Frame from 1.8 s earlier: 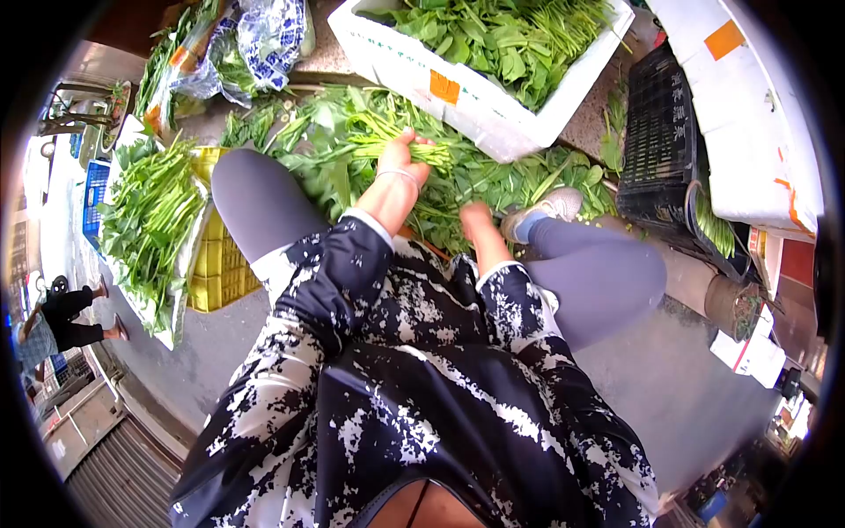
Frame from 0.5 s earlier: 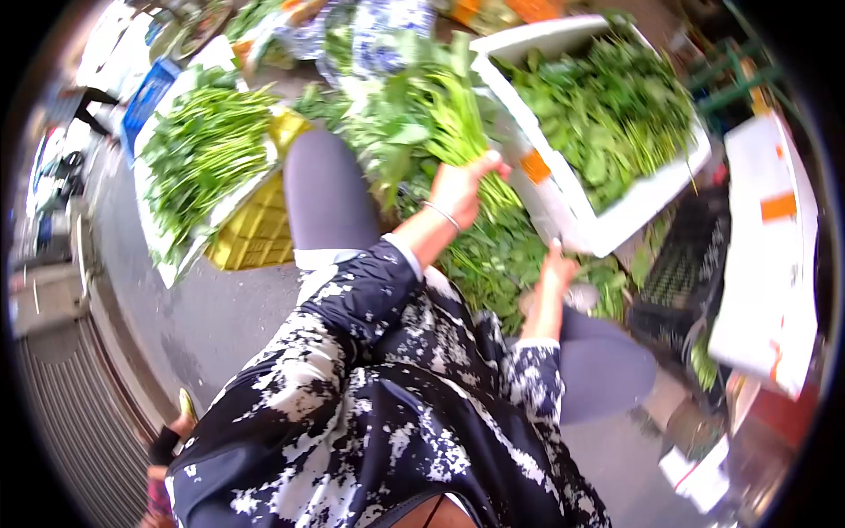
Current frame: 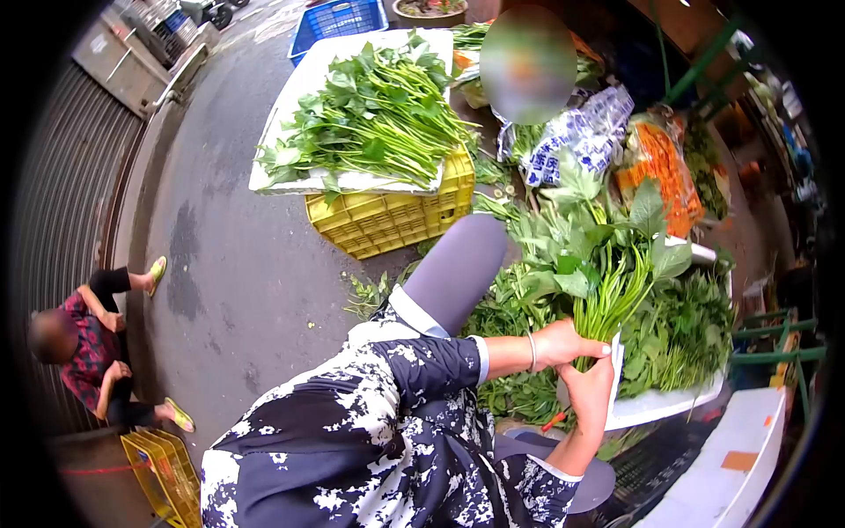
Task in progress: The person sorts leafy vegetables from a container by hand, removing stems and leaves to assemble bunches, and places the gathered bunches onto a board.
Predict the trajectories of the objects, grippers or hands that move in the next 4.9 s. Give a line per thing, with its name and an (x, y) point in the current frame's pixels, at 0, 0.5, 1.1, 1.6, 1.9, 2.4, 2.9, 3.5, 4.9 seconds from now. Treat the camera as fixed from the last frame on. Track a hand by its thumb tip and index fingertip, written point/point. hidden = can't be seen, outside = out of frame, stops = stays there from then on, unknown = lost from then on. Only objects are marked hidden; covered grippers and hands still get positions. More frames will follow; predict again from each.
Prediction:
bunch of leafy green stems: (607, 271) (560, 136) (443, 75) (443, 83) (436, 76) (411, 72) (348, 49) (382, 103) (376, 92)
large pile of leafy green stems: (370, 119) (370, 119) (370, 119) (370, 119) (370, 119) (354, 113) (312, 58) (340, 110) (339, 99)
left hand: (607, 349)/(613, 332) (550, 200)/(541, 181) (384, 177)/(388, 179) (381, 178)/(377, 183) (378, 160)/(373, 163) (386, 116)/(386, 122) (296, 58)/(308, 62) (311, 129)/(315, 136) (315, 105)/(308, 108)
right hand: (563, 361)/(589, 335) (566, 188)/(567, 184) (431, 102)/(444, 101) (437, 112)/(448, 101) (428, 112)/(436, 108) (400, 109)/(401, 101) (313, 55)/(320, 57) (336, 134)/(369, 141) (457, 191)/(458, 185)

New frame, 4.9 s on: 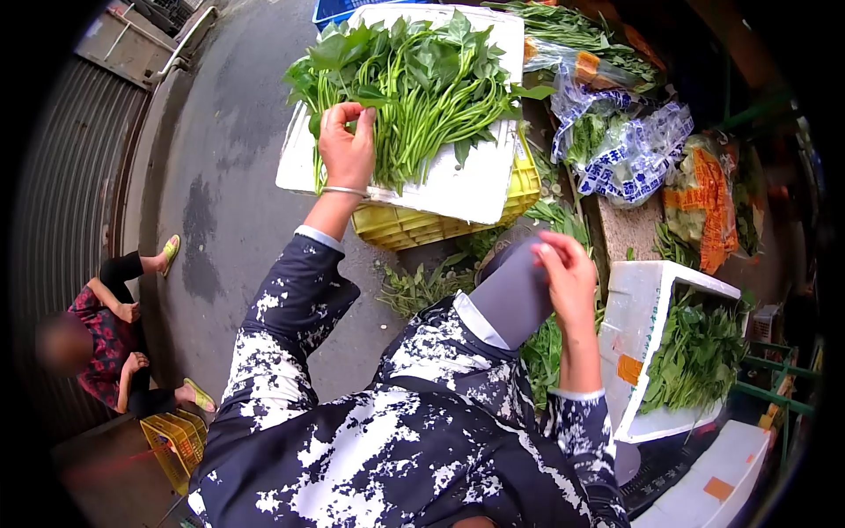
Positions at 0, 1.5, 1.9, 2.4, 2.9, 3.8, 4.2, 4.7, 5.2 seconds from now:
large pile of leafy green stems: (396, 99) (430, 101) stops
loose handful of leafy greens: hidden hidden hidden (731, 363) (719, 340) (723, 355) (682, 379) stops
left hand: (369, 109)/(358, 111) (476, 136)/(512, 107) (652, 356)/(678, 344) (680, 375)/(688, 370) (685, 359)/(693, 355) (681, 366)/(685, 361) (661, 366)/(665, 357) (661, 365)/(665, 356) (674, 362)/(674, 354)
right hand: (542, 247)/(542, 236) (585, 388)/(589, 379) (629, 442)/(637, 430) (718, 411)/(726, 413) (712, 362)/(726, 369) (701, 397)/(710, 395) (649, 396)/(667, 391) (675, 408)/(683, 405) (688, 422)/(687, 419)

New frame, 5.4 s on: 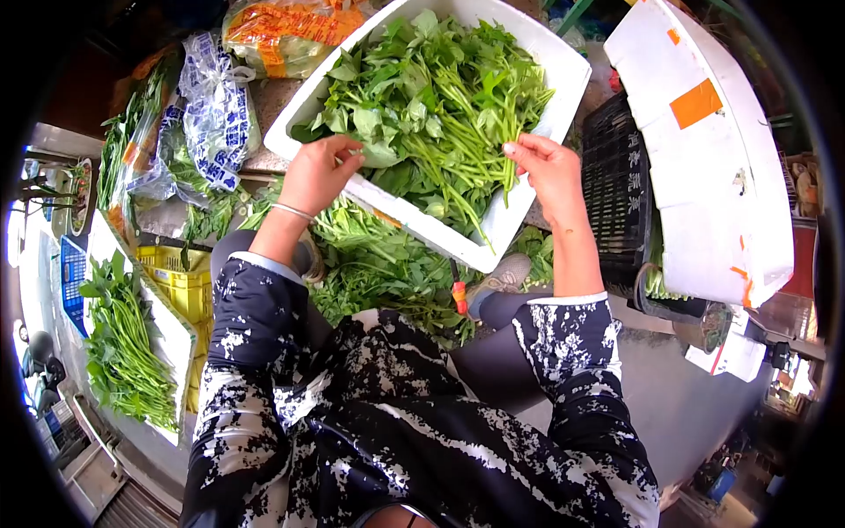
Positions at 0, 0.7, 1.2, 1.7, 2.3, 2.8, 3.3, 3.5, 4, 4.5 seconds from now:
leafy green sprig: hidden hidden hidden hidden hidden hidden (438, 108) (442, 117) (350, 251) (369, 251)
left hand: (360, 159)/(357, 149) (344, 165)/(342, 158) (377, 181)/(383, 169) (310, 154)/(313, 147) (301, 148)/(303, 144) (296, 147)/(297, 140) (308, 147)/(311, 139) (313, 149)/(317, 141) (336, 237)/(372, 227) (326, 157)/(340, 147)
right hand: (507, 148)/(511, 143) (435, 168)/(445, 163) (422, 184)/(421, 179) (471, 143)/(480, 136) (445, 154)/(450, 143) (444, 174)/(449, 167) (458, 152)/(452, 150) (495, 153)/(479, 149) (415, 258)/(400, 252) (409, 277)/(397, 274)

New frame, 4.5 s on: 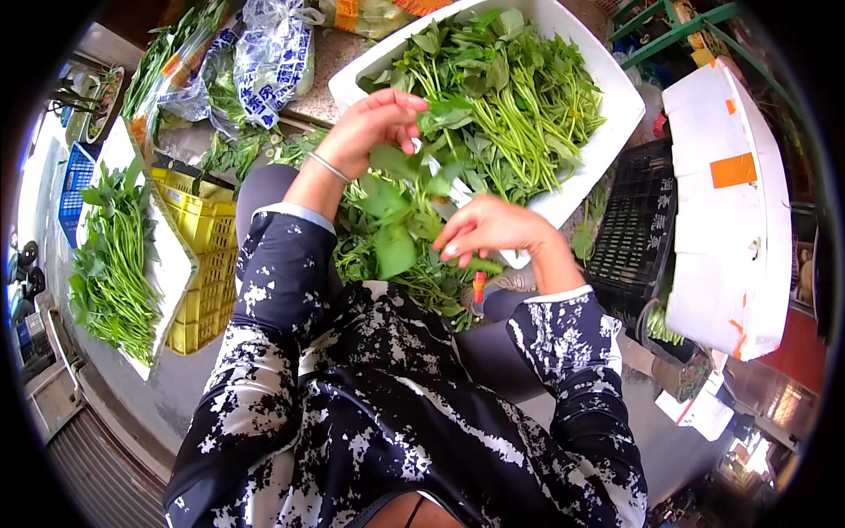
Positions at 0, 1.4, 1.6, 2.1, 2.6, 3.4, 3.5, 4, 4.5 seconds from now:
leafy green sprig: (420, 218) (396, 119) (395, 127) (394, 168) (386, 168) hidden hidden hidden hidden
leafy green sprig: hidden hidden hidden hidden hidden (506, 122) (505, 105) (458, 112) (437, 105)
left hand: (408, 114)/(424, 109) (414, 152)/(423, 143) (402, 154)/(412, 140) (397, 174)/(401, 176) (402, 173)/(406, 172) (391, 206)/(399, 206) (396, 201)/(406, 199) (488, 182)/(483, 146) (449, 189)/(448, 165)
right hand: (455, 253)/(440, 247) (443, 202)/(439, 188) (444, 206)/(440, 192) (447, 205)/(445, 204) (460, 182)/(456, 183) (522, 138)/(531, 125) (524, 131)/(528, 119) (483, 181)/(476, 163) (472, 192)/(466, 176)

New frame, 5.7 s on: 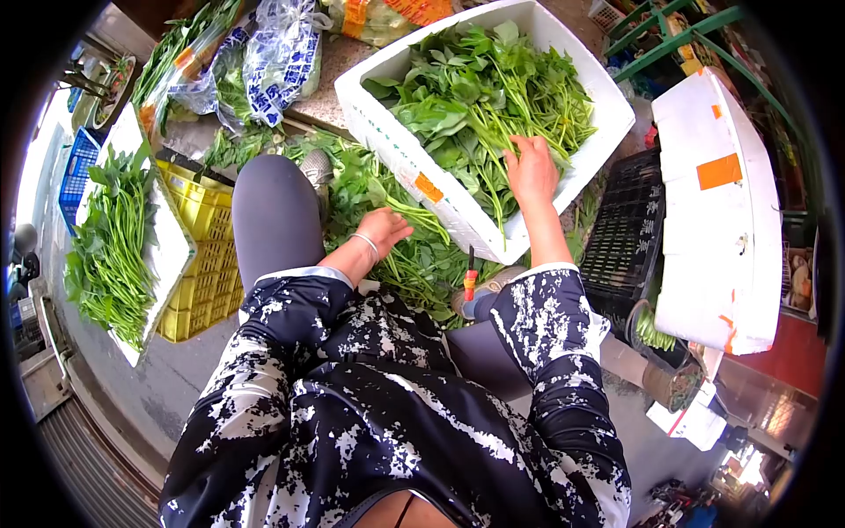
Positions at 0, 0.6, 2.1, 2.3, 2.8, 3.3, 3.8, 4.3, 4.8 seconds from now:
small bunch of leafy green stems: hidden (527, 85) (421, 104) (394, 137) (383, 135) (411, 123) (395, 137) (395, 138) (403, 153)
left hand: (399, 213)/(393, 210) (442, 187)/(444, 187) (410, 127)/(426, 131) (406, 138)/(425, 146) (416, 160)/(418, 161) (448, 164)/(451, 153) (462, 169)/(453, 148) (446, 157)/(446, 155) (446, 186)/(442, 176)
right hand: (508, 153)/(517, 139) (552, 145)/(542, 141) (464, 179)/(456, 176) (447, 192)/(450, 185) (518, 142)/(530, 138) (510, 162)/(510, 152) (477, 183)/(481, 166) (515, 150)/(502, 146) (447, 179)/(449, 170)

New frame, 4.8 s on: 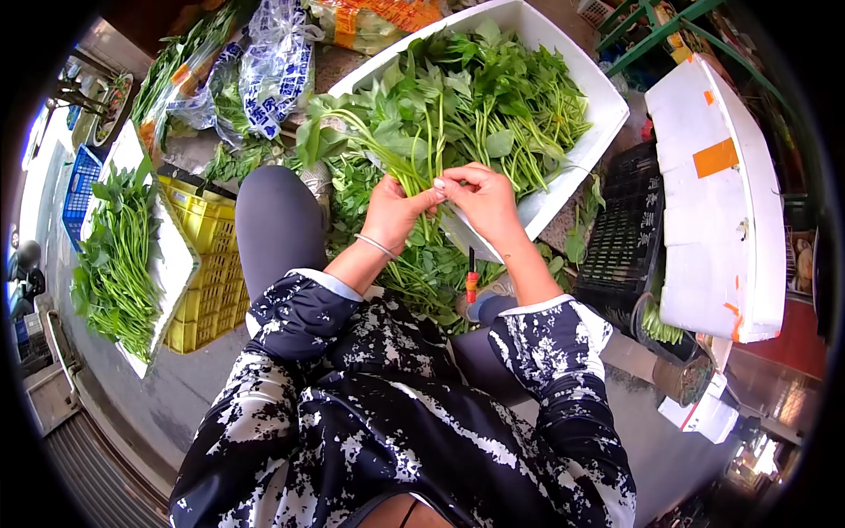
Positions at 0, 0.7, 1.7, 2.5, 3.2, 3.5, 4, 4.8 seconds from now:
small bunch of leafy green stems: (396, 158) (292, 125) (323, 132) (283, 119) (293, 127) (346, 147) (315, 149) (284, 147)
handful of long leafy stalks: hidden hidden (513, 89) (421, 138) (472, 128) (428, 140) (467, 129) (389, 231)
left hand: (439, 189)/(436, 179) (339, 130)/(342, 126) (370, 140)/(375, 146) (341, 116)/(337, 111) (334, 137)/(335, 132) (399, 170)/(400, 163) (364, 156)/(358, 151) (334, 142)/(332, 138)
right hand: (440, 182)/(443, 173) (448, 175)/(457, 176) (506, 146)/(509, 138) (447, 197)/(445, 185) (475, 176)/(469, 165) (422, 190)/(429, 172) (464, 175)/(475, 161) (408, 254)/(415, 241)

